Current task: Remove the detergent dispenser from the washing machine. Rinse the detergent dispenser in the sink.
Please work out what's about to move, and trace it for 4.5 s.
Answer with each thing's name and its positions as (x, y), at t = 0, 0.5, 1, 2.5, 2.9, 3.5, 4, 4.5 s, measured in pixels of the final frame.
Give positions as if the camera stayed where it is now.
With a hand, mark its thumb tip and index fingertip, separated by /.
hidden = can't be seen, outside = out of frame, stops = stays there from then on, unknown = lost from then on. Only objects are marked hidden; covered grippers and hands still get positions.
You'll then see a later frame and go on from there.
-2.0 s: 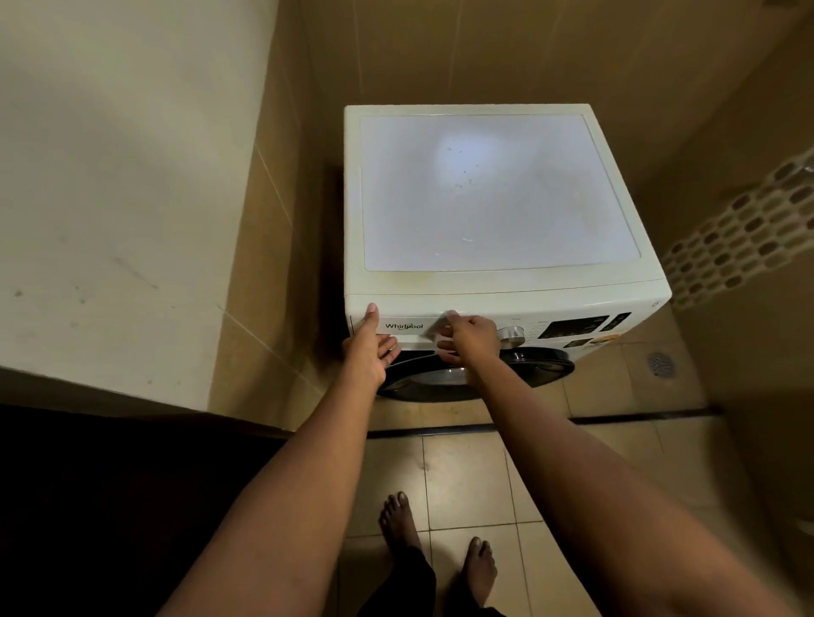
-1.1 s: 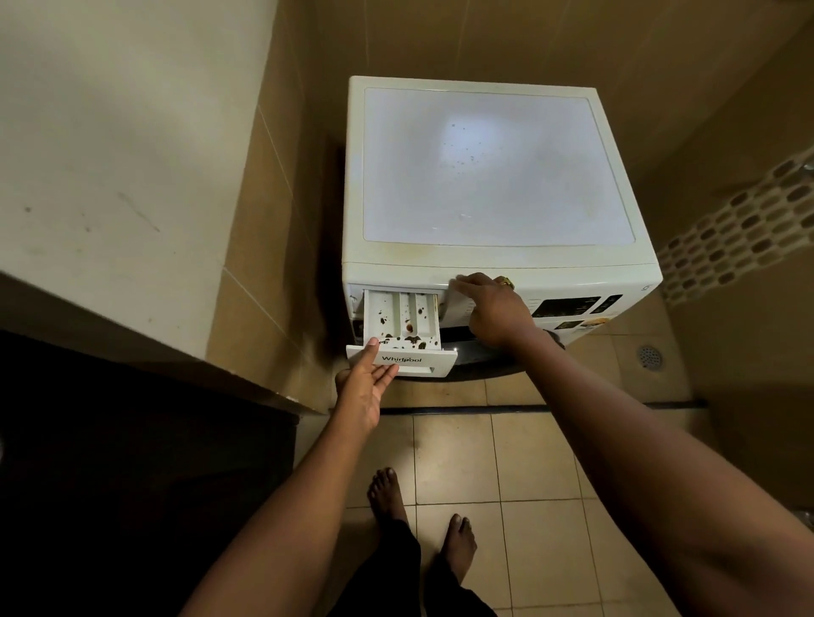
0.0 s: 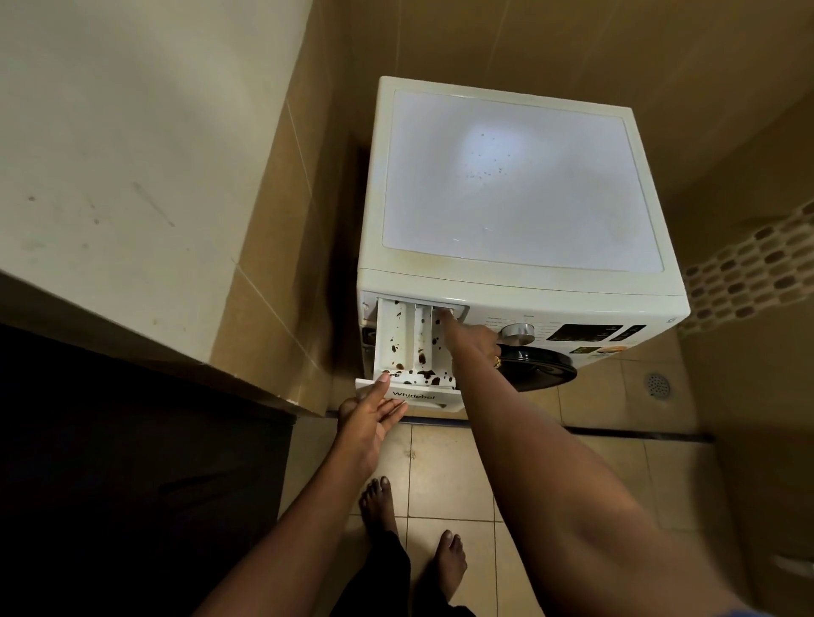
white detergent dispenser drawer: (413, 345) (412, 344) (409, 350) (501, 398) (637, 407) outside outside outside
left hand: (391, 382)/(388, 388) (396, 377)/(375, 378) (391, 398)/(385, 395) (443, 425)/(441, 428) (582, 370)/(572, 378) outside outside outside
right hand: (442, 309)/(484, 340) (443, 306)/(447, 335) (441, 311)/(447, 343) (583, 368)/(565, 387) (785, 445)/(735, 447) outside outside outside

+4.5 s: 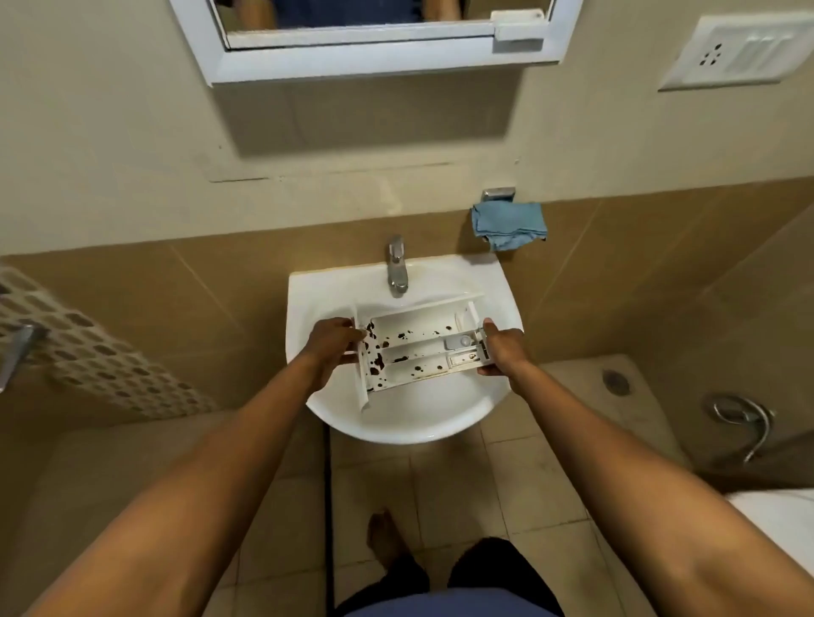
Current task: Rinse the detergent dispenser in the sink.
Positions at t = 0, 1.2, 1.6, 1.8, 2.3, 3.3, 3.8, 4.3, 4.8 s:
left hand: (364, 339)/(367, 334) (374, 327)/(369, 324) (379, 321)/(363, 324) (373, 314)/(355, 320) (348, 308)/(341, 305) (392, 253)/(406, 234) (387, 253)/(404, 241) (394, 252)/(404, 243) (400, 254)/(404, 245)
right hand: (487, 320)/(481, 346) (458, 327)/(469, 351) (462, 339)/(470, 344) (471, 329)/(480, 335) (445, 311)/(443, 310) (468, 319)/(459, 314) (450, 325)/(444, 319) stops

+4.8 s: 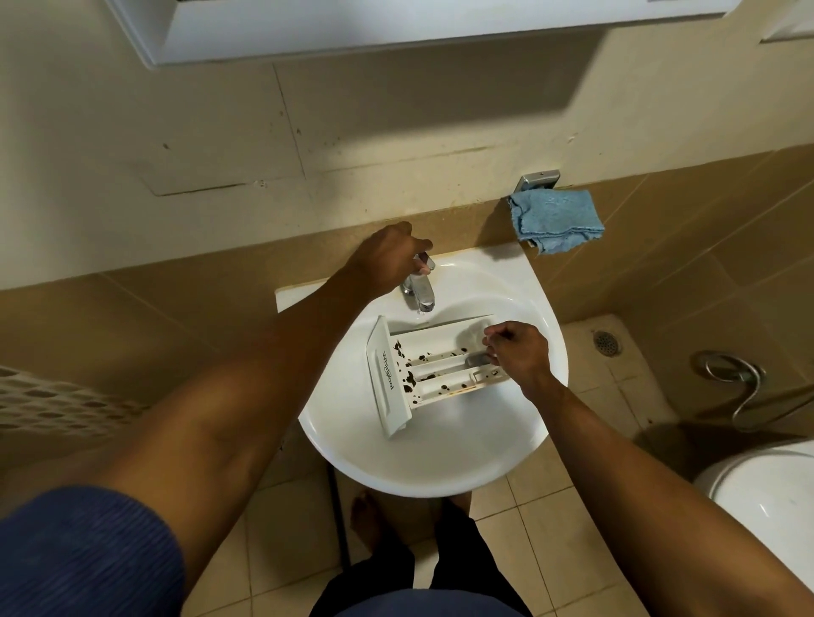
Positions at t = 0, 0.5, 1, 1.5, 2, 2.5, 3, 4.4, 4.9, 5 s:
left hand: (425, 267)/(426, 252) (439, 269)/(429, 248) stops

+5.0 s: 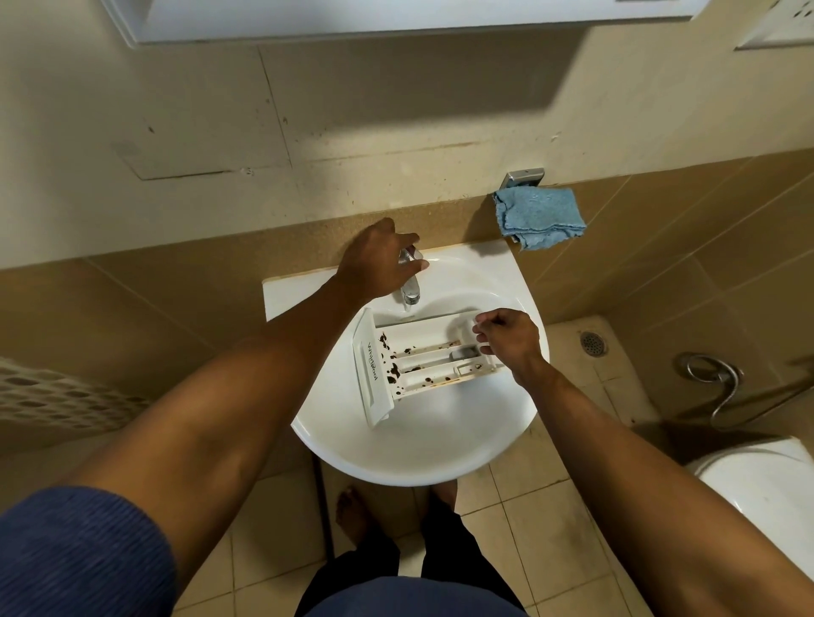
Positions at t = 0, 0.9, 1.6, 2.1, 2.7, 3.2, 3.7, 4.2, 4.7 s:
white detergent dispenser drawer: (421, 357) (421, 357) (421, 357) (421, 357) (422, 357) (418, 358) (405, 361) (417, 372) (418, 369)
left hand: (425, 260)/(416, 235) (381, 281)/(379, 248) (383, 259)/(407, 260) (355, 280)/(362, 245) (364, 347)/(358, 349) (372, 368)/(359, 379) (354, 370)/(335, 385) stops
right hand: (487, 326)/(477, 323) (468, 321)/(462, 316) (482, 323)/(474, 321) (452, 310)/(445, 309) (417, 313)/(407, 303) (420, 310)/(413, 301) (415, 318)/(408, 302) (422, 318)/(404, 310) (424, 341)/(412, 344)

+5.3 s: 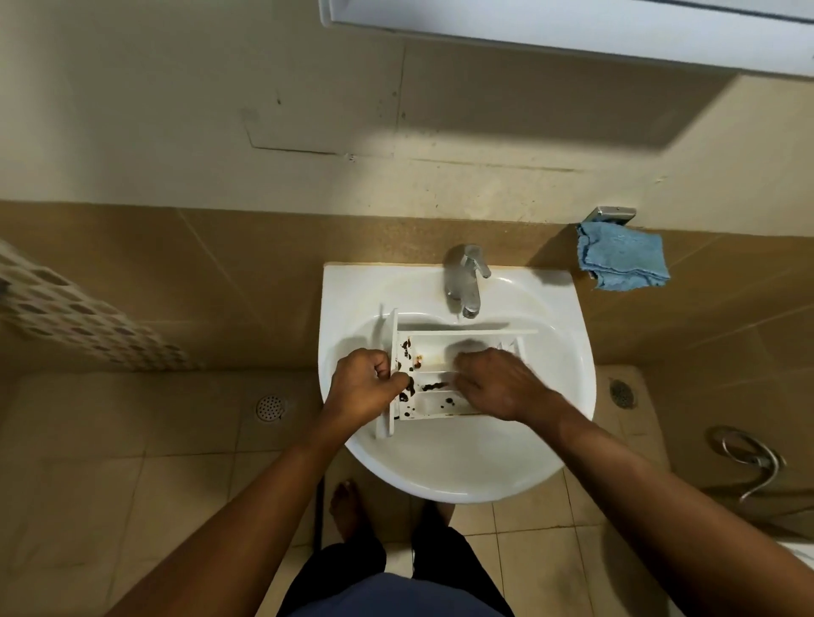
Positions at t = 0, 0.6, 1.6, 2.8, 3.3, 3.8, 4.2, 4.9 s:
left hand: (397, 381)/(376, 389) (396, 381)/(376, 389) (390, 379)/(373, 387) (409, 374)/(393, 379) (398, 370)/(381, 377) (399, 370)/(384, 373) (402, 371)/(387, 364) (399, 370)/(383, 365)
right hand: (452, 373)/(463, 375) (452, 369)/(462, 376) (443, 379)/(442, 383) (445, 355)/(430, 354) (479, 326)/(468, 319) (483, 334)/(467, 334) (466, 362)/(454, 367) (492, 324)/(477, 326)

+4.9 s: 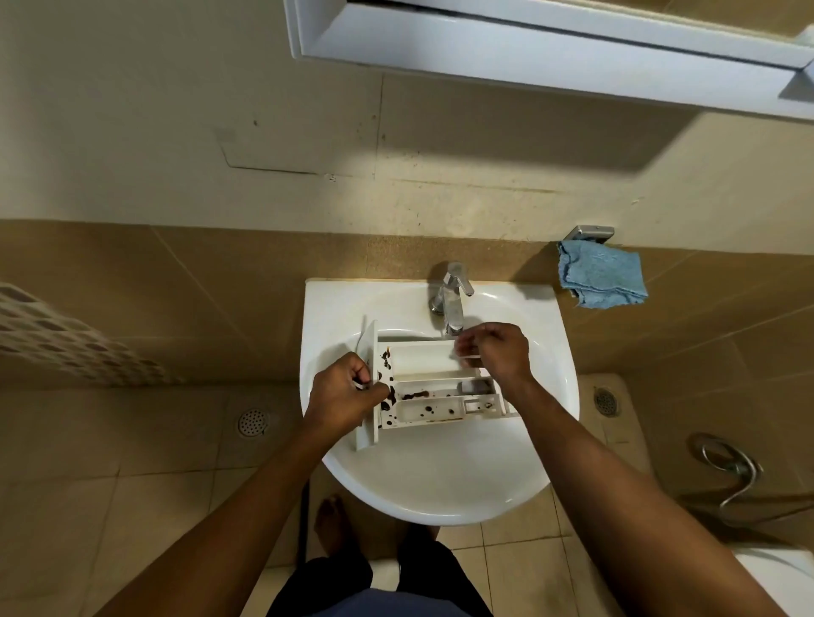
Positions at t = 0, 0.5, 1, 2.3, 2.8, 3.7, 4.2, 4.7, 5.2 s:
white detergent dispenser drawer: (435, 384) (433, 385) (433, 390) (432, 387) (429, 385) (436, 390) (439, 390) (439, 390) (445, 398)
left hand: (381, 390)/(365, 385) (388, 391)/(367, 380) (392, 391)/(371, 373) (384, 393)/(365, 378) (380, 395)/(362, 382) (384, 389)/(369, 369) (384, 389)/(371, 364) (388, 391)/(373, 362) (391, 394)/(380, 362)
right hand: (475, 341)/(460, 344) (470, 351)/(449, 348) (441, 384)/(431, 388) (462, 348)/(457, 357) (478, 336)/(466, 339) (470, 347)/(453, 352) (475, 347)/(461, 342) (478, 348)/(458, 340) (474, 344)/(450, 337)

